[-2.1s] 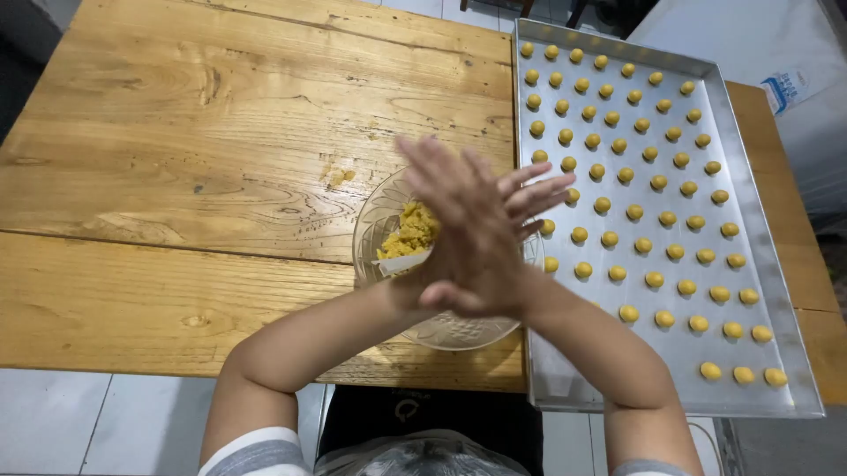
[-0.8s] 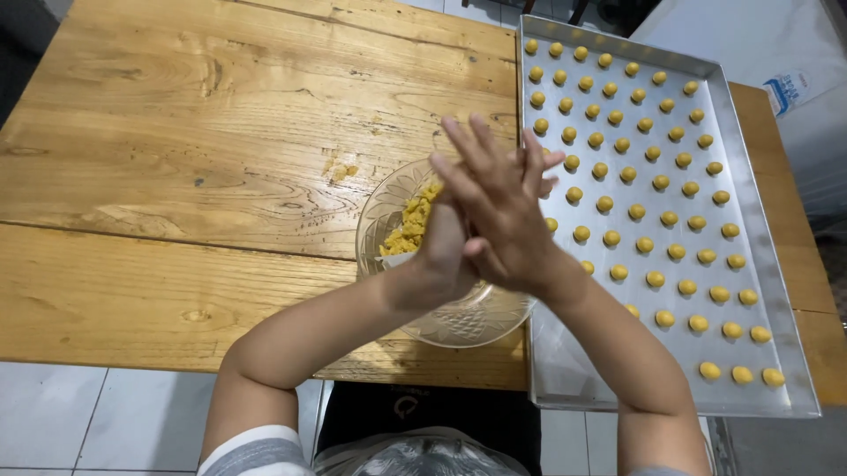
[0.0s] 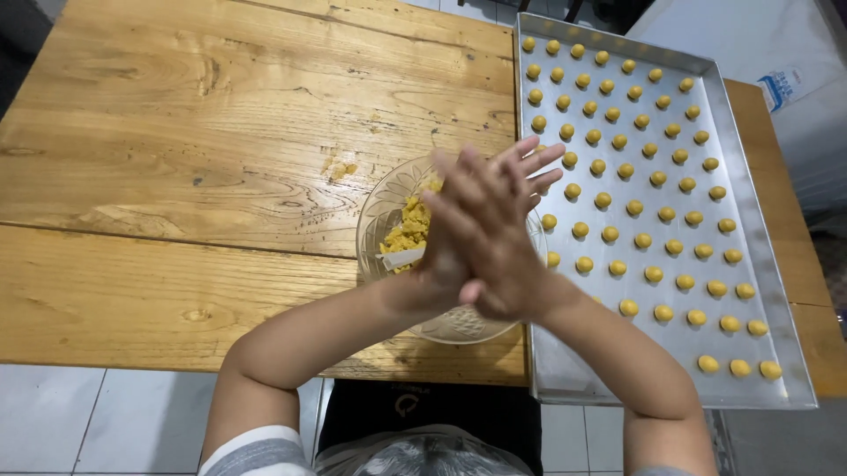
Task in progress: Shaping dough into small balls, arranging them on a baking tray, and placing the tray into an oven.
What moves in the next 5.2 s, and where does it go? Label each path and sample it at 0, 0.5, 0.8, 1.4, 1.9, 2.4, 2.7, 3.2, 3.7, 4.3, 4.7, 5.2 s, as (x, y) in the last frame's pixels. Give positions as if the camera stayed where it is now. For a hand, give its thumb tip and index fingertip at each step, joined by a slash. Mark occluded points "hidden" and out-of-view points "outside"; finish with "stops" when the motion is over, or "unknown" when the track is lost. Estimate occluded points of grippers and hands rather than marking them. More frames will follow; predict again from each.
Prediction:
small yellow dough ball: hidden hidden hidden hidden hidden (489, 212) (516, 216) (568, 224) (560, 233) (558, 241) (557, 244) (559, 248)
left hand: (499, 179)/(550, 148) (491, 182)/(555, 142) (496, 212)/(558, 168) (516, 183)/(482, 167) (411, 208)/(435, 168) (490, 148)/(543, 149) (569, 208)/(598, 192) (569, 222)/(595, 204) (562, 232)/(589, 208) (559, 248)/(582, 215) (560, 250)/(588, 214) (562, 256)/(594, 217)
right hand: (469, 295)/(424, 196) (478, 277)/(432, 190) (474, 265)/(441, 162) (473, 281)/(439, 178) (475, 259)/(464, 151) (478, 229)/(485, 192) (544, 210)/(559, 197) (550, 219)/(575, 197) (543, 232)/(573, 205) (540, 242)/(560, 220) (541, 246)/(562, 224) (544, 251)/(564, 229)

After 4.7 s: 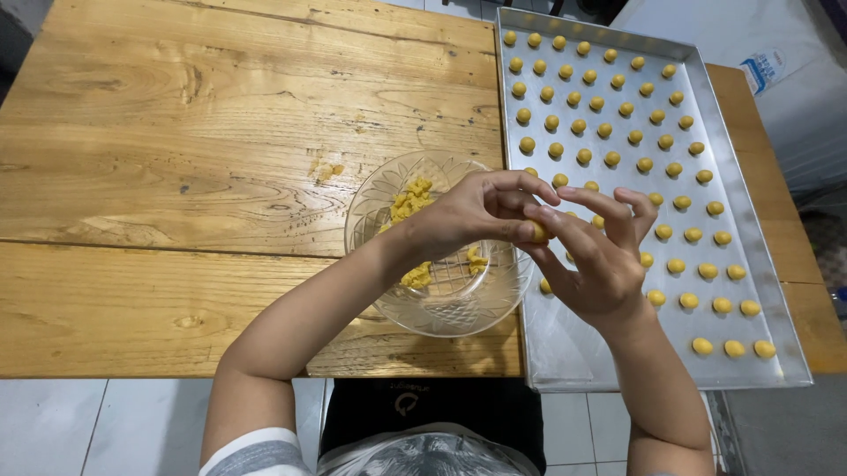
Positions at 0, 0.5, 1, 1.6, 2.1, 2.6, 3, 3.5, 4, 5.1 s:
translucent white plastic spoon: (406, 250) (406, 250) (406, 250) (406, 250) (406, 250) (406, 250) (411, 228) (417, 196) (425, 158) (423, 162)
small yellow dough ball: (536, 231) (538, 235) (540, 242) (537, 305) (731, 309) (676, 344) (671, 346) hidden hidden hidden
left hand: (538, 237)/(565, 200) (540, 242)/(571, 203) (541, 260)/(573, 200) (541, 336)/(601, 253) (546, 336)/(590, 247) (543, 340)/(588, 269) (545, 282)/(570, 218) (405, 260)/(408, 237) (403, 197)/(402, 177) (410, 194)/(402, 179)
right hand: (522, 235)/(539, 211) (525, 239)/(541, 216) (522, 257)/(543, 208) (534, 325)/(525, 302) (722, 322)/(731, 302) (675, 351)/(675, 343) (685, 355)/(701, 324) (515, 285)/(506, 257) (470, 277)/(462, 255) (469, 215)/(456, 194)

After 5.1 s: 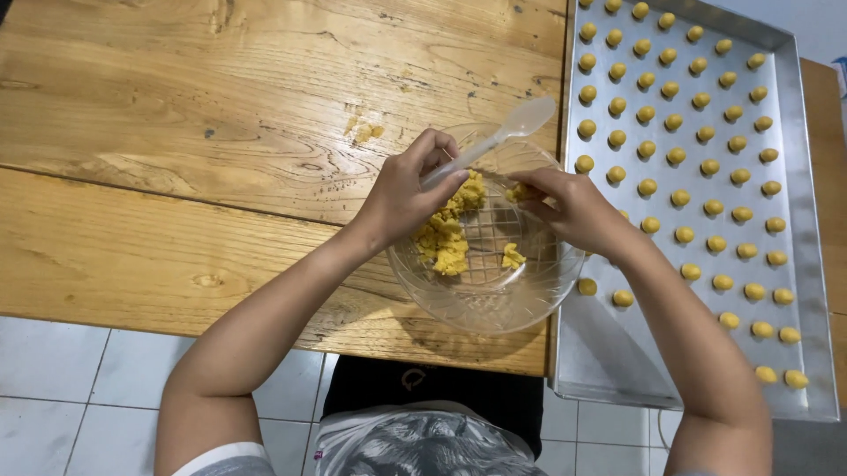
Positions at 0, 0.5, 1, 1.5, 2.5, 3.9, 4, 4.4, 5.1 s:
translucent white plastic spoon: (487, 144) (496, 160) (500, 161) (502, 164) stops
lump of yellow dough: (512, 257) (512, 259) (514, 257) (513, 264) (514, 259) (508, 266) (507, 264) (505, 240) hidden
left hand: (466, 179)/(459, 161) (475, 191)/(470, 172) (475, 192)/(472, 174) (478, 195)/(477, 178) stops
right hand: (521, 206)/(510, 180) (532, 265)/(514, 246) (527, 267)/(511, 241) (531, 260)/(513, 257) (528, 253)/(515, 250) (521, 270)/(512, 264) (523, 267)/(512, 263) (502, 255)/(516, 239) (507, 247)/(498, 246)

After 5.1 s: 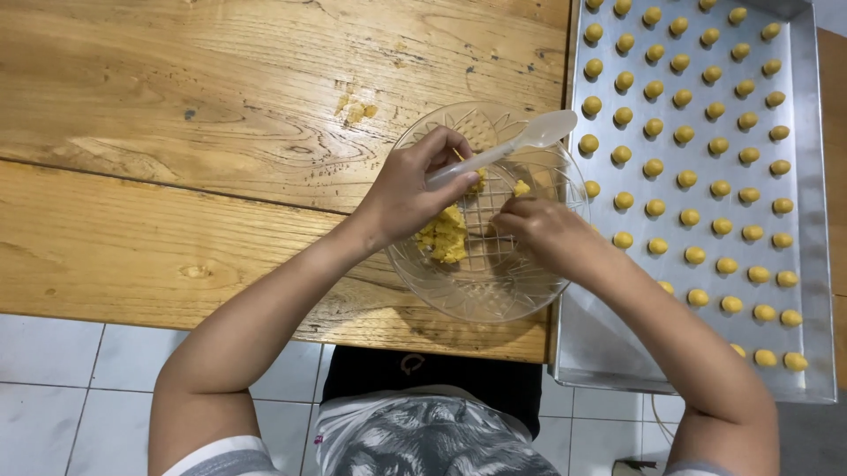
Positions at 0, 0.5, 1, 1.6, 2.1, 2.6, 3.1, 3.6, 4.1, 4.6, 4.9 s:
lump of yellow dough: hidden hidden (539, 212) (527, 222) (519, 228) (534, 211) (557, 213) (568, 207) (562, 207) stops
right hand: (507, 232)/(497, 231) (521, 246)/(510, 237) (539, 222)/(522, 202) (537, 231)/(525, 226) (529, 226)/(516, 226) (533, 216)/(513, 209) (547, 228)/(529, 203) (550, 218)/(541, 195) (548, 215)/(547, 197) (552, 211)/(540, 207) (571, 203)/(536, 206)

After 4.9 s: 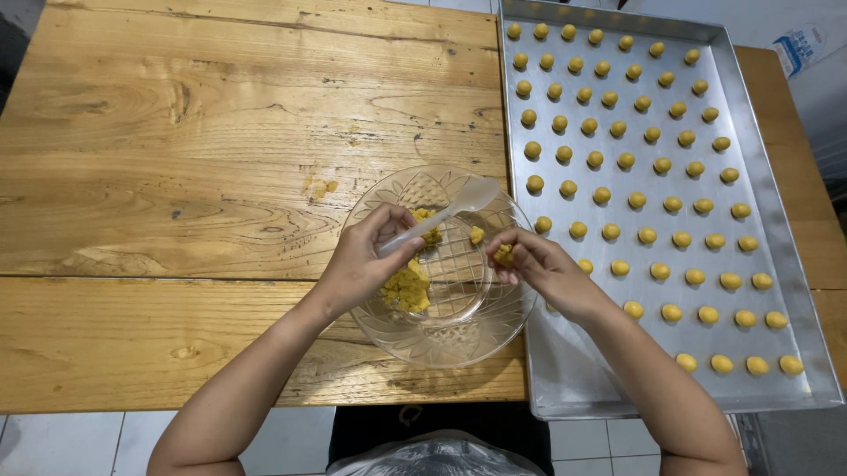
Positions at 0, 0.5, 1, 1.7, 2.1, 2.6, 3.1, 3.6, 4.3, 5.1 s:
translucent white plastic spoon: (439, 217) (441, 221) (443, 221) (459, 249) (460, 261) (460, 265) (468, 271) (464, 266) (467, 267) (465, 257)
lump of yellow dough: (503, 254) (512, 252) (521, 250) (515, 241) (502, 250) (498, 252) (515, 254) (510, 245) (507, 250) (507, 235)
left hand: (420, 246)/(420, 227) (425, 251)/(424, 231) (430, 254)/(426, 235) (433, 269)/(440, 260) (442, 280)/(451, 269) (443, 282)/(452, 271) (450, 295)/(458, 279) (446, 286)/(455, 272) stops
right hand: (510, 245)/(485, 251) (499, 261)/(485, 262) (507, 253)/(495, 243) (514, 256)/(507, 226) (512, 253)/(500, 235) (504, 259)/(496, 244) (498, 259)/(492, 251) (505, 250)/(500, 235) (512, 235)/(507, 236) (516, 244)/(518, 209)

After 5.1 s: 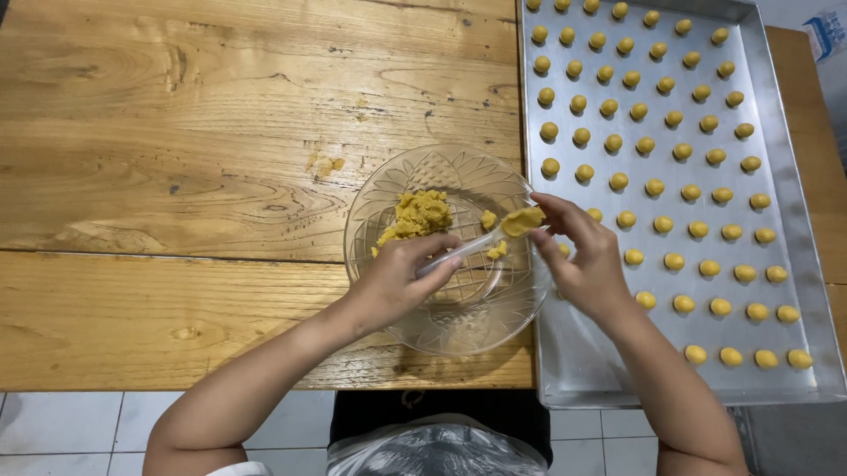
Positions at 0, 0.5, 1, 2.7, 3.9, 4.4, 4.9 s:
translucent white plastic spoon: (478, 243) (482, 253) (462, 290) stops
lump of yellow dough: (521, 221) (516, 223) (558, 207) hidden hidden hidden hidden
left hand: (457, 272)/(465, 256) (464, 286)/(471, 265) (484, 301)/(480, 189) (499, 132)/(434, 139) (504, 205)/(570, 155) (474, 168)/(552, 128) (482, 229)/(576, 162)
right hand: (530, 230)/(534, 194) (515, 228)/(518, 207) (555, 215)/(557, 201) (433, 346)/(402, 190) (448, 330)/(385, 221) (453, 316)/(412, 189) (476, 287)/(440, 155)

